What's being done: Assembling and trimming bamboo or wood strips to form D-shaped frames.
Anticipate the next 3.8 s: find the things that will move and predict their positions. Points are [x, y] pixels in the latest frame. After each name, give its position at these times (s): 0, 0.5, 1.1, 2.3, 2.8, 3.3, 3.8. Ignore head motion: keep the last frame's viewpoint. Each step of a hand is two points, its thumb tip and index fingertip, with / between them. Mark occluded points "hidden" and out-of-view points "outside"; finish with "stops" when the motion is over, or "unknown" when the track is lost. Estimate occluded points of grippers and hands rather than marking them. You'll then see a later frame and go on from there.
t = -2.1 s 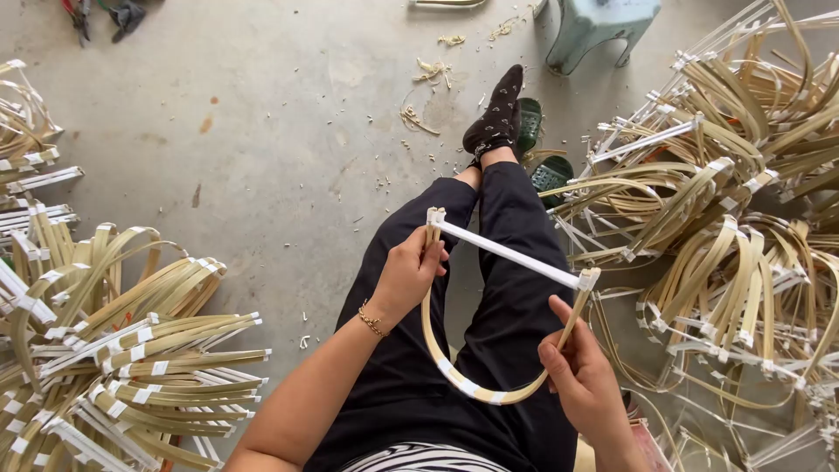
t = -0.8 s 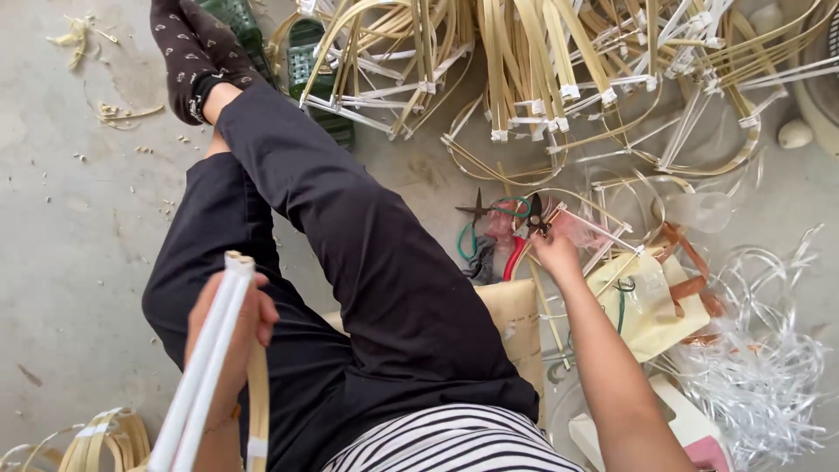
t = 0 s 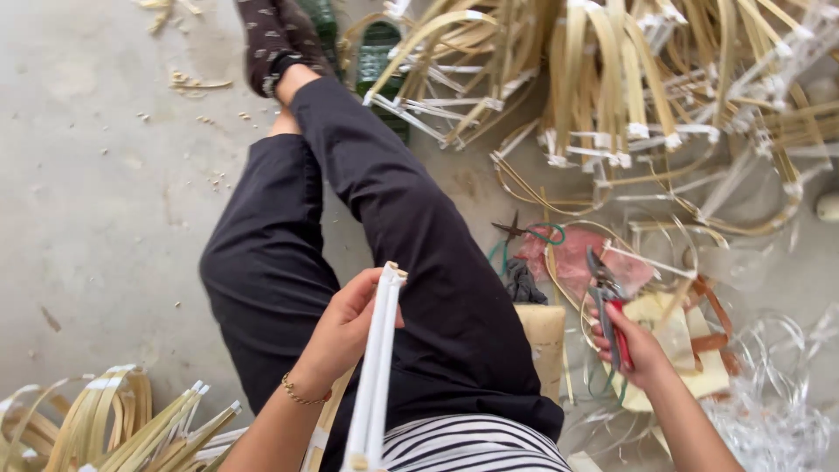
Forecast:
red-handled pruning shears: [608, 304] [492, 326] [460, 348] [456, 341] [461, 369] [478, 377] [478, 377]
D-shaped bamboo frame: [361, 380] [363, 467] [363, 466] [359, 454] [151, 404] outside outside
D-shaped bamboo frame: hidden hidden hidden hidden hidden [629, 97] [451, 267]
left hand: [389, 293]/[404, 280] [396, 325]/[409, 304] [391, 328]/[403, 308] [384, 321]/[396, 303] [132, 282]/[153, 275] [312, 259]/[276, 229] [296, 232]/[337, 223]
right hand: [612, 310]/[592, 313] [504, 379]/[494, 353] [478, 384]/[474, 360] [488, 383]/[453, 311] [513, 388]/[475, 327] [586, 109]/[627, 79] [498, 353]/[497, 326]

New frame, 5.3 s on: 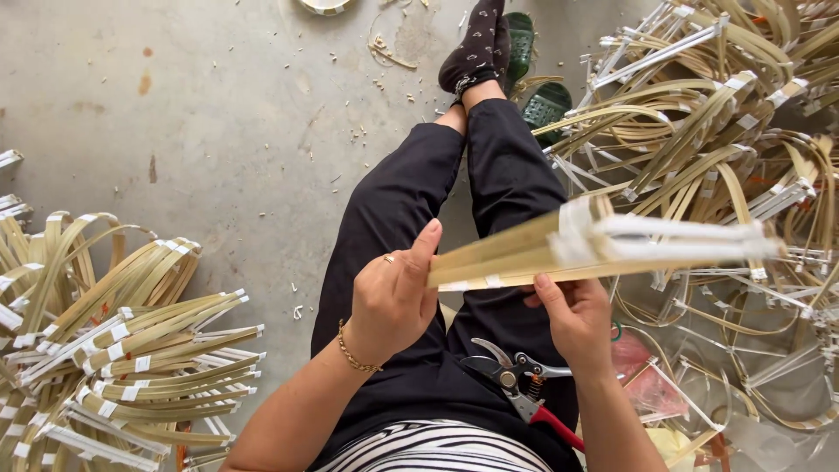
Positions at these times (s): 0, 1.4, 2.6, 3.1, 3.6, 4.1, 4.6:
red-handled pruning shears: [522, 391] [522, 391] [557, 335] [539, 349] [533, 306] [555, 237] [560, 316]
D-shaped bamboo frame: [590, 249] [395, 322] [447, 383] [478, 391] [422, 387] [435, 346] [441, 376]
left hand: [437, 261]/[431, 225] [387, 201]/[402, 187] [470, 305]/[486, 297] [475, 304]/[490, 296] [470, 284]/[485, 277] [393, 269]/[425, 238] [476, 282]/[476, 304]
right hand: [544, 278]/[542, 264] [551, 423]/[566, 350] [544, 398]/[526, 338] [543, 409]/[533, 326] [527, 340]/[530, 321] [513, 288]/[512, 248] [551, 366]/[547, 329]

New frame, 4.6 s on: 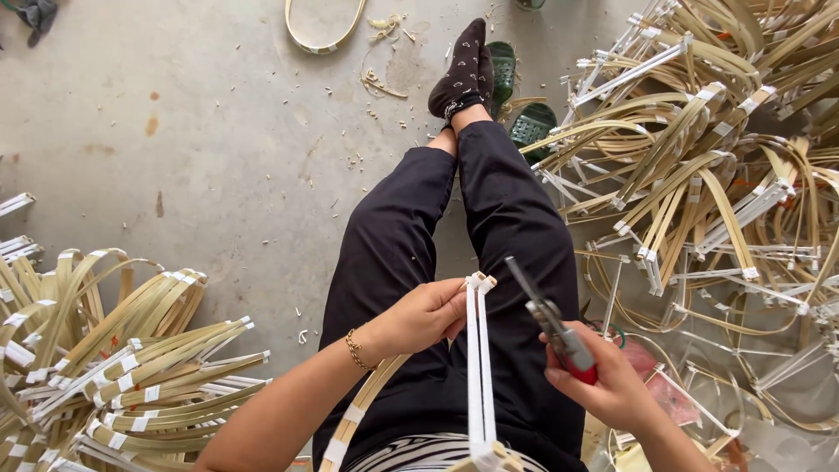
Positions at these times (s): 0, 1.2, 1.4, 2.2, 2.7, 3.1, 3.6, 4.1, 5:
red-handled pruning shears: [556, 328] [542, 350] [538, 349] [511, 374] [536, 377] stops
D-shaped bamboo frame: [439, 387] [428, 391] [454, 398] [316, 135] outside stops
D-shaped bamboo frame: hidden hidden hidden hidden [682, 216] [517, 283] [500, 201] [453, 248] [483, 216]
left hand: [473, 295]/[474, 317] [478, 308]/[496, 297] [476, 314]/[492, 303] [263, 111]/[269, 118] [400, 228]/[386, 190] [419, 209]/[442, 215] [448, 208]/[462, 195] [436, 241]/[444, 240] [402, 210]/[404, 190]
right hand: [549, 379]/[545, 341] [543, 412]/[534, 321] [541, 412]/[532, 323] [542, 409]/[527, 344] [630, 223]/[653, 228] [586, 362]/[581, 352] [551, 340]/[580, 269] [433, 376]/[432, 363] [497, 298]/[503, 273]

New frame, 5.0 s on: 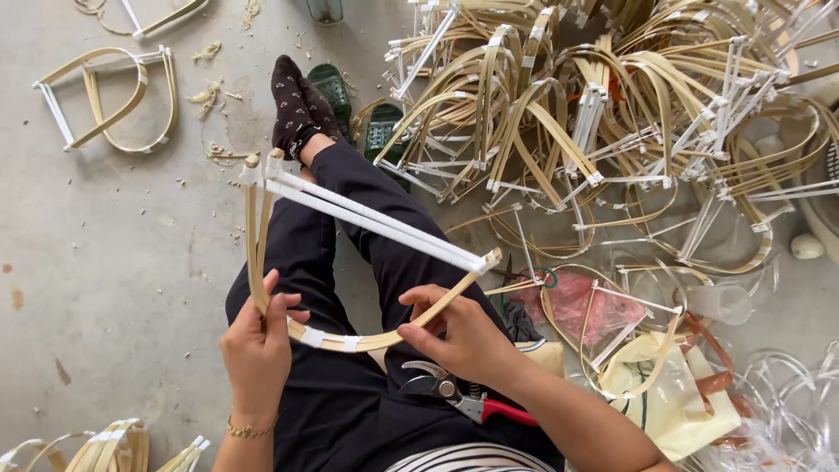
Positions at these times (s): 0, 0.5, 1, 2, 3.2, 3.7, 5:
red-handled pruning shears: [465, 393] [465, 393] [465, 393] [465, 393] [485, 370] [466, 384] [451, 390]
D-shaped bamboo frame: [361, 262] [466, 283] [491, 283] [401, 330] [402, 461] [404, 459] [186, 176]
left hand: [279, 296]/[277, 273] [341, 341]/[325, 304] [367, 366]/[350, 321] [308, 299]/[317, 291] [403, 371]/[412, 378] [399, 368]/[410, 371] [298, 278]/[272, 260]
right hand: [404, 336]/[404, 305] [459, 283]/[452, 270] [472, 273]/[468, 247] [453, 398]/[462, 375] [505, 425]/[490, 392] [493, 440]/[489, 414] [510, 175]/[517, 191]

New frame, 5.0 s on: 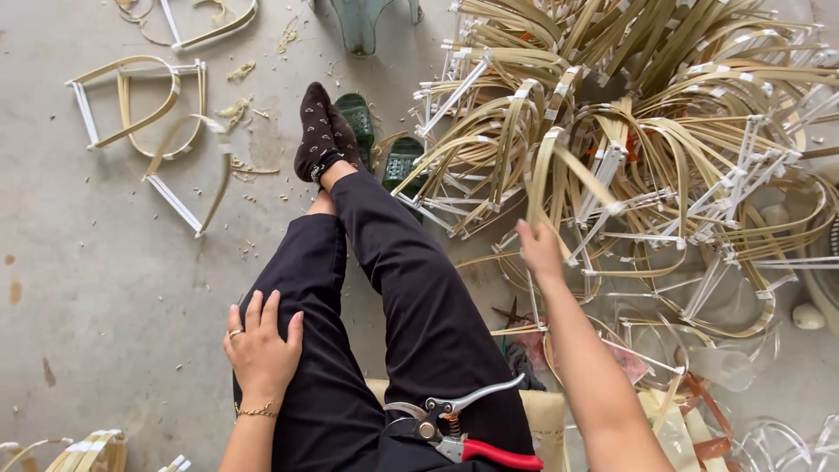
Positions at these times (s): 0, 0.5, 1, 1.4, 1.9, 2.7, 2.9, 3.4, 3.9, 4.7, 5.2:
D-shaped bamboo frame: [566, 190] [400, 345] [430, 313] [526, 431] [488, 376] [349, 307] [224, 221] stops
D-shaped bamboo frame: hidden hidden hidden hidden hidden hidden hidden [476, 264] [415, 286] [517, 353] [452, 348]
left hand: [298, 316]/[272, 294] [225, 327]/[318, 288] [354, 354]/[372, 332] [347, 413]/[329, 408] [343, 409]/[329, 397] [286, 319]/[292, 305] [239, 299]/[181, 284] [333, 343]/[344, 329] [361, 343]/[378, 319] [373, 407]/[366, 383] [368, 370]/[366, 349]
right hand: [519, 223]/[524, 239] [481, 417]/[477, 407] outside/[446, 382] [484, 363]/[476, 328] [467, 361]/[454, 333] [480, 368]/[473, 314] [499, 290]/[505, 259] [495, 313]/[492, 285] [471, 450]/[463, 360] [456, 358]/[450, 330] [503, 380]/[490, 330]

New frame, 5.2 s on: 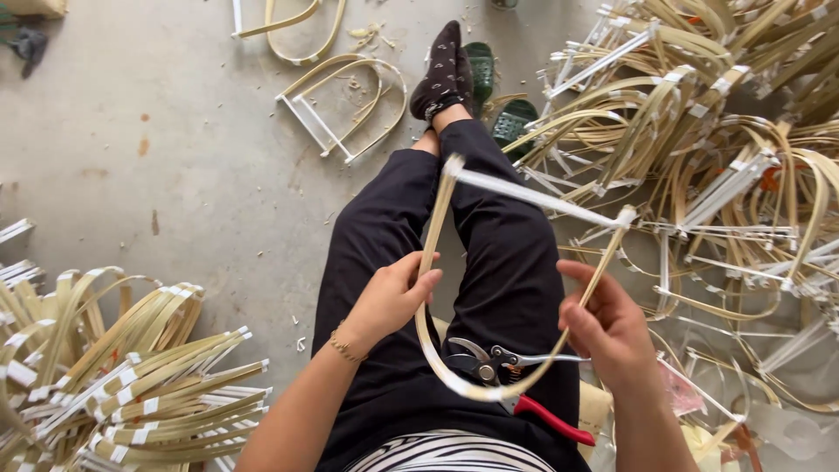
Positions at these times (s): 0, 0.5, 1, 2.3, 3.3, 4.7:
D-shaped bamboo frame: [514, 282] [485, 300] [321, 64] stops
D-shaped bamboo frame: hidden hidden hidden [508, 245] [348, 355] [349, 333]
left hand: [436, 271]/[435, 257] [429, 259]/[428, 276] [386, 230]/[373, 210] [424, 271]/[440, 260] [389, 301]/[405, 256] [426, 334]/[420, 288]
right hand: [569, 310]/[565, 267] [530, 345]/[536, 282] [601, 192]/[611, 178] [563, 297]/[565, 249] [559, 330]/[555, 303] [509, 400]/[513, 337]

